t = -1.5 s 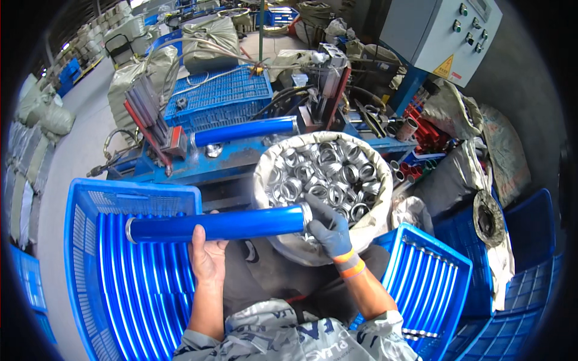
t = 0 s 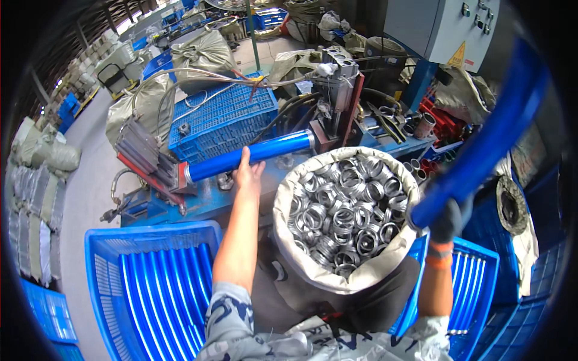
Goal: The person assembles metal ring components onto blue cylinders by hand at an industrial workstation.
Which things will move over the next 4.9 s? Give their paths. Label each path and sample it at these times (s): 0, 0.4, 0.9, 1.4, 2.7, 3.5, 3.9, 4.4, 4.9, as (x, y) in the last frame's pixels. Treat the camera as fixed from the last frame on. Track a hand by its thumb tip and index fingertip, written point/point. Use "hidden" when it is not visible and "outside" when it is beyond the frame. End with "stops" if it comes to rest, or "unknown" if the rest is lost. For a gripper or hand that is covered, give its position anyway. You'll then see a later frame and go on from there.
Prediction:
blue metal cylinder: (250, 154) (260, 161) (275, 158) hidden (254, 204) stops
blue metal cylinder: (492, 140) (511, 230) (506, 303) (483, 346) hidden hidden hidden hidden hidden
blue metal cylinder: hidden hidden hidden hidden hidden (197, 337) (266, 294) (264, 300) (205, 279)
silver threaded ring: (311, 139) (314, 146) hidden hidden (314, 184) stops
silver threaded ring: hidden hidden hidden hidden hidden (364, 254) (352, 271) (351, 279) (128, 215)
left hand: (247, 149)/(246, 152) (254, 153)/(256, 162) (250, 144)/(262, 158) (249, 197)/(251, 201) (210, 325)/(200, 327) (201, 342)/(193, 331) (259, 309)/(258, 283) (259, 311)/(267, 286) (241, 309)/(224, 268)
right hand: (449, 199)/(457, 172) (483, 269)/(491, 249) (485, 328)/(502, 326) outside (372, 268)/(376, 244) (381, 245)/(365, 246) (355, 288)/(358, 247) (350, 302)/(350, 254) (365, 232)/(374, 210)

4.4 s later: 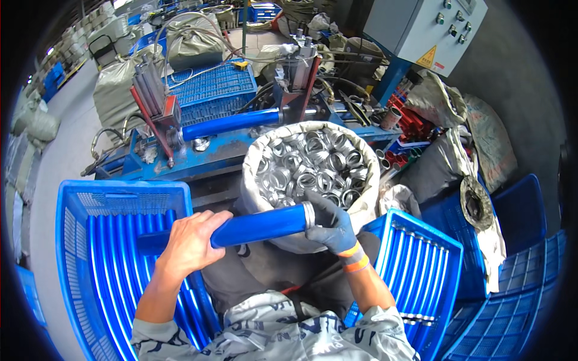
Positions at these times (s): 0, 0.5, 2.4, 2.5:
blue metal cylinder: (226, 232) (174, 195) (178, 201) (181, 200)
silver threaded ring: (309, 216) (122, 125) (121, 225) (121, 224)
left hand: (221, 247)/(229, 217) (204, 224)/(193, 192) (154, 212)/(169, 202) (155, 210)/(170, 200)
right hand: (308, 237)/(308, 194) (322, 189)/(331, 169) (247, 120)/(245, 107) (254, 119)/(251, 108)

